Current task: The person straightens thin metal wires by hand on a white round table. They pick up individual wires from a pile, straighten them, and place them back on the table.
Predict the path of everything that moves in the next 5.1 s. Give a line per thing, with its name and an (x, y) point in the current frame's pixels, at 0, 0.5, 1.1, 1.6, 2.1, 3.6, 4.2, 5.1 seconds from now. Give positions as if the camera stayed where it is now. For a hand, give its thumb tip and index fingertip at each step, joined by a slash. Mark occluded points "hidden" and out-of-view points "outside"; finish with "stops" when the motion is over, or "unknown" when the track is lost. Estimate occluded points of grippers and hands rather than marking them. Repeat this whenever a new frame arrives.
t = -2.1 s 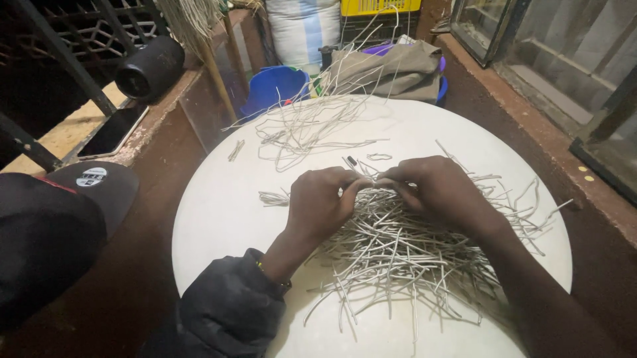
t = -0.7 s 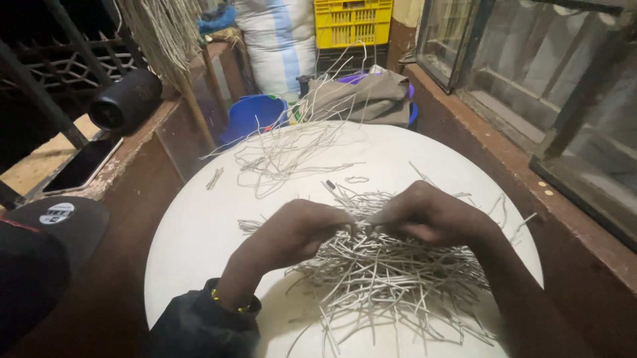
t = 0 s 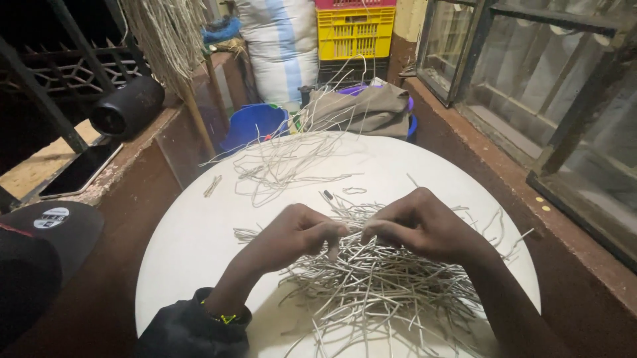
short grey wire piece: (356, 231) (353, 204) (349, 180) (368, 237) (359, 206) hidden hidden hidden
left hand: (347, 225)/(333, 261) (345, 207)/(349, 209) (323, 203)/(344, 181) (350, 237)/(371, 242) (336, 217)/(353, 212) (264, 176)/(290, 161) (254, 185)/(251, 184) (204, 153)/(208, 139)
right hand: (366, 227)/(370, 248) (363, 206)/(355, 201) (359, 197)/(354, 180) (382, 233)/(370, 232) (375, 205)/(362, 204) (378, 186)/(373, 183) (374, 194)/(369, 187) (356, 195)/(355, 169)

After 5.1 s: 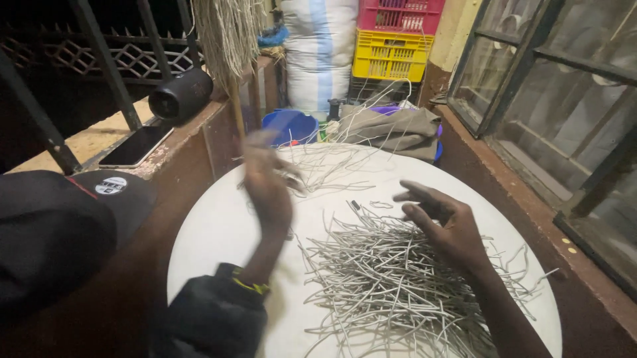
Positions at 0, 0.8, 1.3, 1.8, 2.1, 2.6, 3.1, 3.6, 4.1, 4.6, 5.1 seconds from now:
long thin grey wire: (284, 164) (405, 224) (386, 222) (376, 228) (377, 209) (405, 167) (412, 164) (405, 162) (388, 198) (396, 180) (392, 169)
left hand: (265, 147)/(268, 135) (387, 240)/(394, 238) (368, 223)/(379, 229) (360, 221)/(370, 225) (370, 203)/(366, 207) (396, 167)/(388, 165) (396, 171)/(402, 167) (386, 168)/(405, 154) (363, 202)/(375, 203) (383, 179)/(393, 183) (362, 175)/(388, 170)
right hand: (399, 207)/(398, 182) (435, 195)/(434, 164) (392, 235)/(377, 224) (377, 227)/(389, 218) (385, 203)/(400, 199) (424, 164)/(423, 166) (428, 166)/(426, 164) (436, 170)/(423, 163) (413, 193)/(399, 199) (414, 182)/(400, 172) (422, 180)/(398, 171)

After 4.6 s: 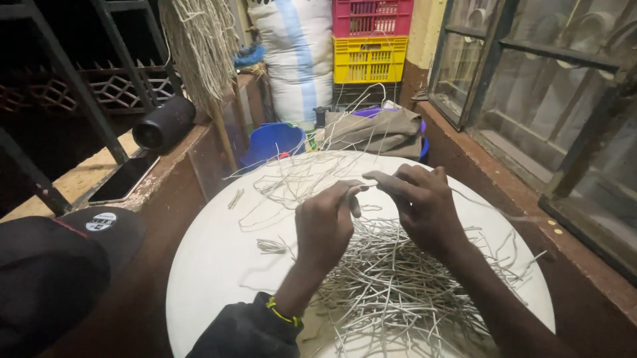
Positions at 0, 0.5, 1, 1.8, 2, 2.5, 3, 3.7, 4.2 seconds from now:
long thin grey wire: (367, 185) (362, 175) (364, 174) (359, 188) (352, 170) (358, 205) (348, 165) (376, 193) (378, 186)
left hand: (354, 185)/(365, 188) (334, 184)/(358, 177) (342, 191)/(358, 178) (343, 194)/(355, 194) (331, 178)/(350, 178) (331, 209)/(347, 210) (335, 181)/(354, 176) (350, 198)/(370, 198) (337, 184)/(368, 182)
right hand: (385, 185)/(371, 176) (392, 182)/(367, 176) (391, 179)/(369, 170) (383, 185)/(369, 190) (368, 175)/(352, 165) (380, 207)/(367, 212) (366, 162)/(343, 173) (388, 192)/(386, 195) (393, 188)/(392, 189)

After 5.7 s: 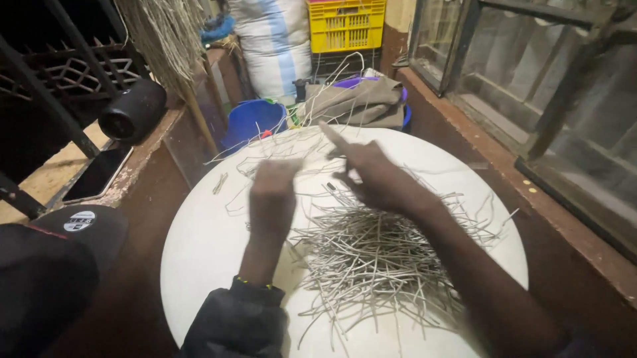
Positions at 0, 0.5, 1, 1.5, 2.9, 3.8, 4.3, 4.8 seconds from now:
long thin grey wire: (314, 157) (360, 164) (375, 135) (367, 185) (353, 178) (353, 192) (361, 211) (356, 193)
left hand: (286, 171)/(298, 164) (323, 180)/(316, 160) (341, 164)/(361, 136) (329, 191)/(354, 186) (321, 197)/(341, 187) (328, 201)/(341, 198) (338, 216)/(348, 219) (347, 196)/(359, 207)
right hand: (336, 174)/(321, 123) (366, 171)/(361, 165) (384, 142)/(379, 128) (391, 191)/(367, 184) (381, 171)/(373, 171) (368, 194)/(359, 191) (376, 211)/(364, 210) (366, 188)/(356, 198)

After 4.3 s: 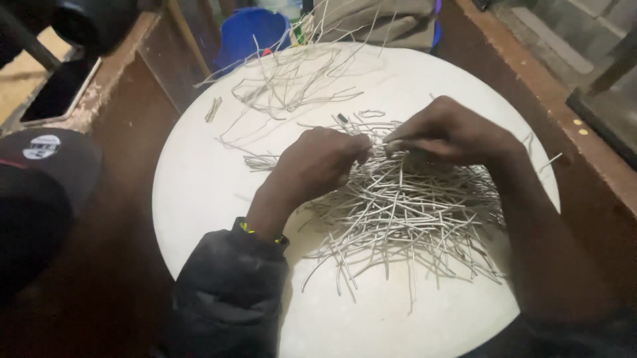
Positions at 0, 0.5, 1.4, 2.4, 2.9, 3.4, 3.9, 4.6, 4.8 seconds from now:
long thin grey wire: (378, 147) (379, 124) (380, 147) hidden hidden hidden hidden hidden hidden
long kinked grey wire: (242, 133) (242, 133) (242, 133) (242, 133) (242, 133) (242, 133) (224, 106) (134, 35) (308, 25)
left hand: (349, 152)/(361, 156) (368, 127)/(381, 142) (370, 141)/(377, 170) (251, 89)/(281, 68) (319, 90)/(316, 76) (277, 121)/(292, 90) (221, 105)/(228, 105) (129, 58)/(142, 45) (313, 69)/(316, 71)
right hand: (397, 147)/(382, 146) (391, 118)/(375, 130) (386, 157)/(376, 171) (414, 77)/(413, 82) (450, 65)/(450, 36) (433, 81)/(420, 73) (415, 100)/(403, 93) (461, 40)/outside (358, 85)/(349, 9)

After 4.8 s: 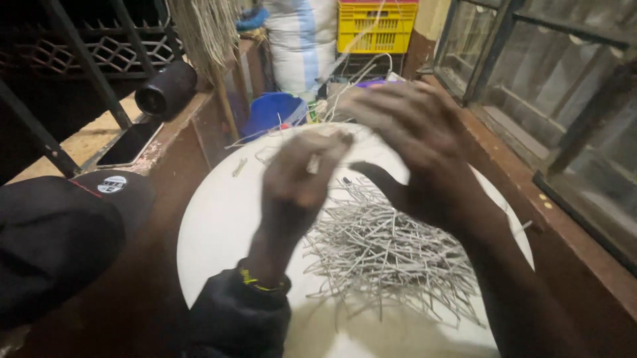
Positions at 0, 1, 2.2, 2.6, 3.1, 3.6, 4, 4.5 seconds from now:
long kinked grey wire: (333, 124) (388, 154) (389, 173) (407, 145) (409, 173) (414, 168) (389, 208) (367, 183)
left hand: (332, 146)/(334, 147) (372, 157)/(377, 162) (365, 169)/(377, 177) (378, 164)/(388, 170) (385, 189)/(391, 195) (404, 187)/(406, 178) (366, 216)/(386, 220) (343, 195)/(352, 194)
right hand: (361, 158)/(357, 114) (397, 153)/(403, 160) (403, 172)/(390, 174) (410, 157)/(404, 144) (421, 175)/(407, 176) (412, 170)/(407, 158) (404, 207)/(393, 212) (383, 192)/(368, 186)

